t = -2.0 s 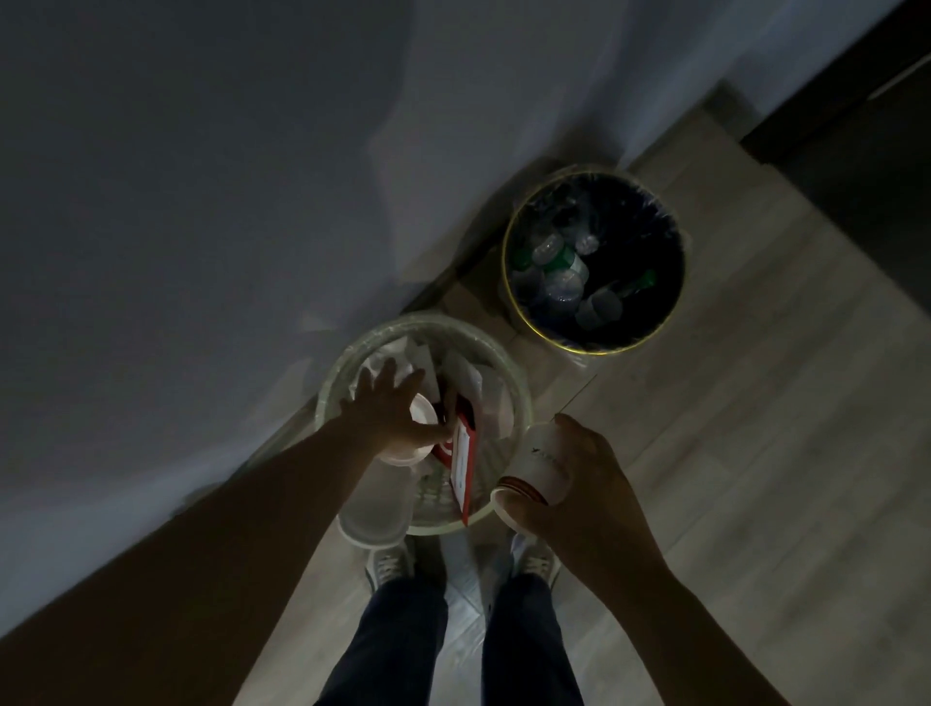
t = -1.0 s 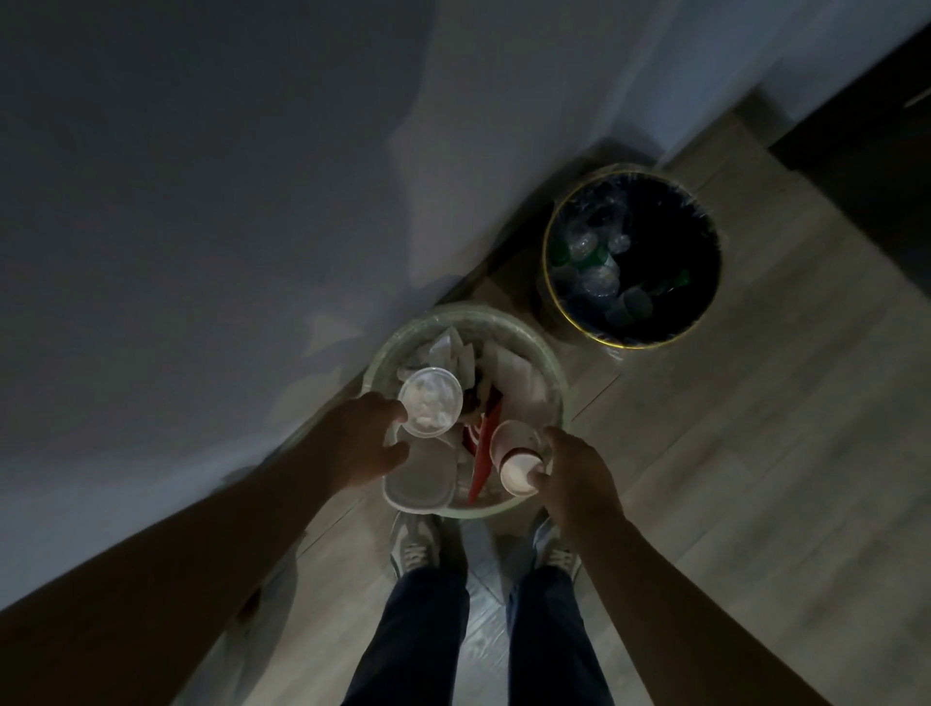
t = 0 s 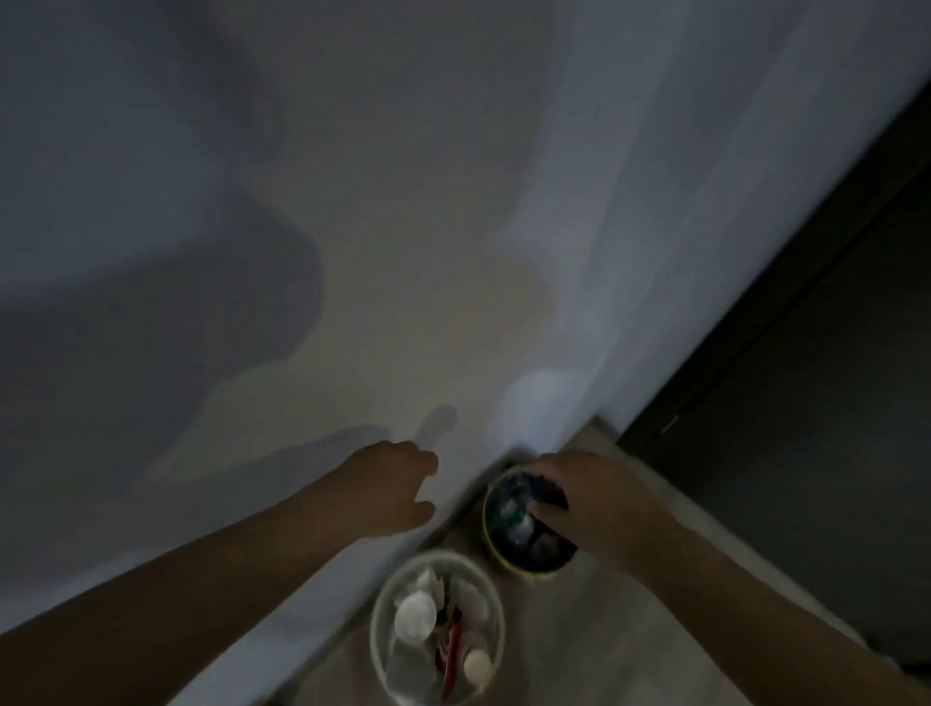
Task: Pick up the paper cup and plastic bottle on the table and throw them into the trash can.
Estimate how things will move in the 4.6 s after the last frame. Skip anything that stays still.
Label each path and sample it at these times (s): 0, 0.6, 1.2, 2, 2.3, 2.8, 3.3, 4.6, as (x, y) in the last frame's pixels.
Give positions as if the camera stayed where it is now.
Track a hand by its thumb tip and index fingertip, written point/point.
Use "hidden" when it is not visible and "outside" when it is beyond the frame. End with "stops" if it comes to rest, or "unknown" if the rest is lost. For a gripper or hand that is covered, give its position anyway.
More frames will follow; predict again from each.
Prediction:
left hand: (436, 500)/(439, 461) outside unknown

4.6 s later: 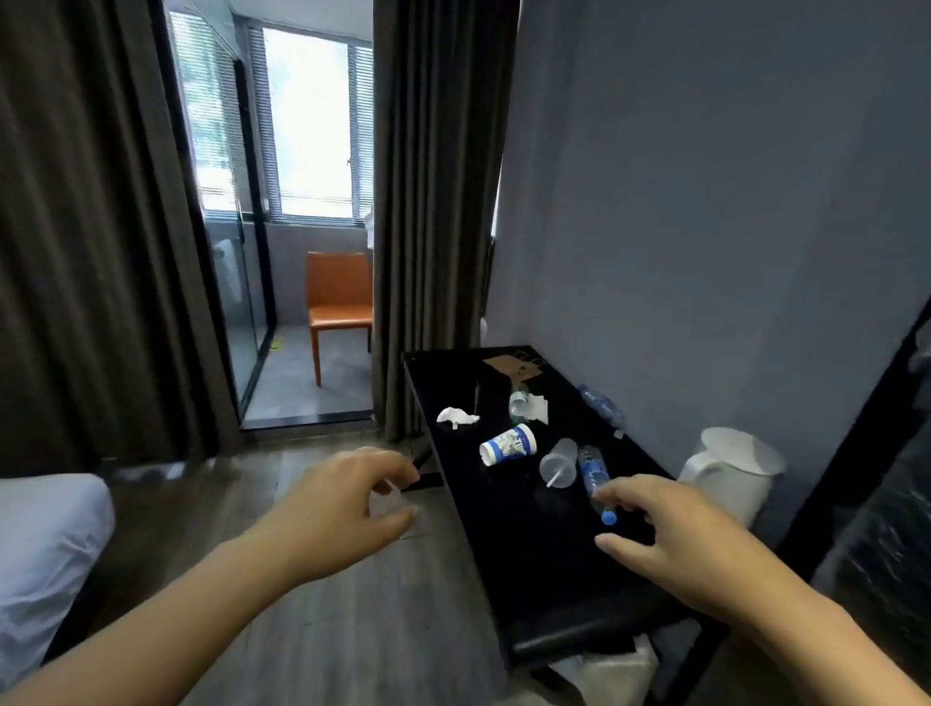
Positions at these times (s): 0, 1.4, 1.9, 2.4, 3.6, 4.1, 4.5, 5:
blue and white printed paper cup: (508, 445) (508, 445) (508, 445) (510, 447) (589, 389) (655, 504) outside hidden
clear bottle with blue PURE label: (596, 479) (596, 479) (596, 479) (598, 477) (643, 426) outside hidden hidden
left hand: (423, 508)/(426, 479) (503, 395)/(507, 390) (520, 426)/(523, 411) (517, 446)/(517, 426) (599, 394)/(598, 380) (641, 492)/(695, 513) outside unknown
right hand: (590, 535)/(580, 489) (575, 428)/(580, 421) (593, 449)/(605, 450) (582, 482)/(605, 484) (623, 421)/(642, 424) (677, 685)/outside unknown

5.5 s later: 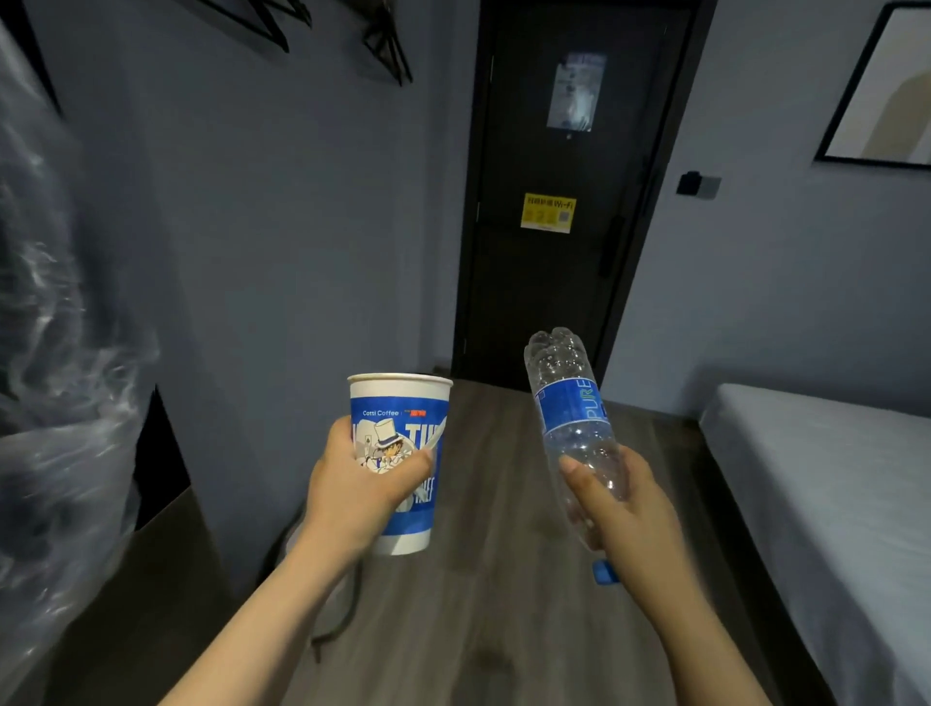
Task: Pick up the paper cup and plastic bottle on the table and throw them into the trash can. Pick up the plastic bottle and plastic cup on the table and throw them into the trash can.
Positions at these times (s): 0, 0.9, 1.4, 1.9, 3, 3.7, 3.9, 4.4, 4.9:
blue and white printed paper cup: (399, 463) (402, 296) (412, 282) (415, 284) (397, 364) (399, 407) (400, 408) (398, 393) (401, 332)
clear bottle with blue PURE label: (577, 444) (489, 281) (480, 271) (471, 271) (437, 334) (433, 369) (431, 374) (426, 369) (422, 327)
left hand: (428, 458)/(390, 429) (415, 296)/(396, 294) (418, 281)/(404, 281) (421, 286)/(407, 285) (402, 360)/(393, 363) (405, 400)/(392, 404) (404, 402)/(391, 404) (402, 388)/(391, 387) (403, 320)/(393, 328)
right hand: (571, 460)/(594, 436) (485, 288)/(495, 287) (478, 275)/(483, 278) (468, 272)/(475, 277) (434, 332)/(444, 336) (433, 371)/(440, 369) (433, 373)/(438, 373) (430, 368)/(430, 368) (428, 322)/(426, 321)

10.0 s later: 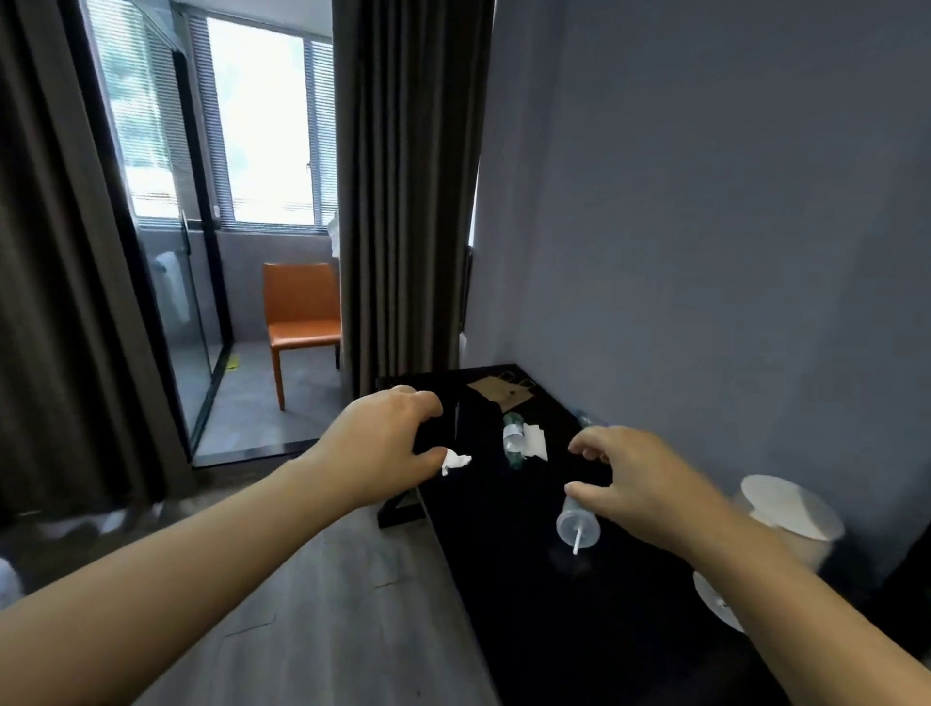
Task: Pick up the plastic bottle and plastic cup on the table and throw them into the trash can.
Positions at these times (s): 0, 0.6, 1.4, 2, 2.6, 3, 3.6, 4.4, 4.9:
clear bottle with green label and cap: (514, 438) (514, 438) (514, 438) (514, 438) (514, 438) (513, 438) (515, 443) (489, 425) (470, 416)
clear plastic cup with straw: (579, 523) (579, 523) (579, 523) (579, 523) (579, 523) (573, 513) (579, 538) (537, 505) (523, 492)
crumpled white tissue: (455, 461) (455, 461) (455, 461) (449, 460) (458, 461) (487, 444) (487, 453) stops
left hand: (450, 442)/(446, 403) (448, 393)/(449, 377) (451, 413)/(454, 407) (458, 443)/(461, 439) (465, 442)/(470, 439) (516, 422)/(505, 416) (526, 437)/(509, 412) (505, 410)/(495, 414) (488, 406)/(483, 402)
right hand: (564, 479)/(560, 440) (524, 418)/(529, 402) (509, 410)/(520, 406) (507, 415)/(519, 416) (530, 431)/(540, 431) (555, 463)/(573, 465) (558, 492)/(588, 496) (528, 462)/(555, 465) (512, 450)/(538, 452)

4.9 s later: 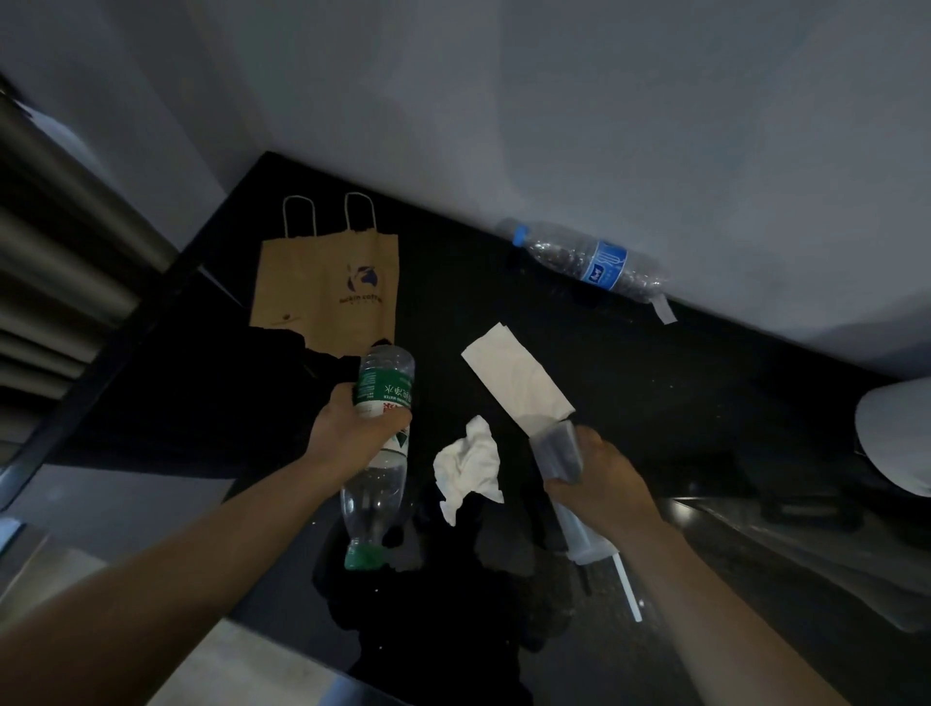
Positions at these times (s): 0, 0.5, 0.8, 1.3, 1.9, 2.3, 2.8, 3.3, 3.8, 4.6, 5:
clear bottle with green label and cap: (378, 453) (381, 455) (399, 424) (649, 434) hidden hidden hidden hidden hidden hidden hidden
clear plastic cup with straw: (573, 492) (577, 492) (606, 463) (864, 606) hidden hidden hidden hidden hidden hidden hidden
left hand: (405, 412)/(373, 395) (412, 410)/(381, 390) (439, 382)/(405, 357) (778, 419)/(761, 350) unknown
right hand: (545, 479)/(573, 427) (547, 499)/(595, 447) (576, 476)/(637, 424) outside unknown

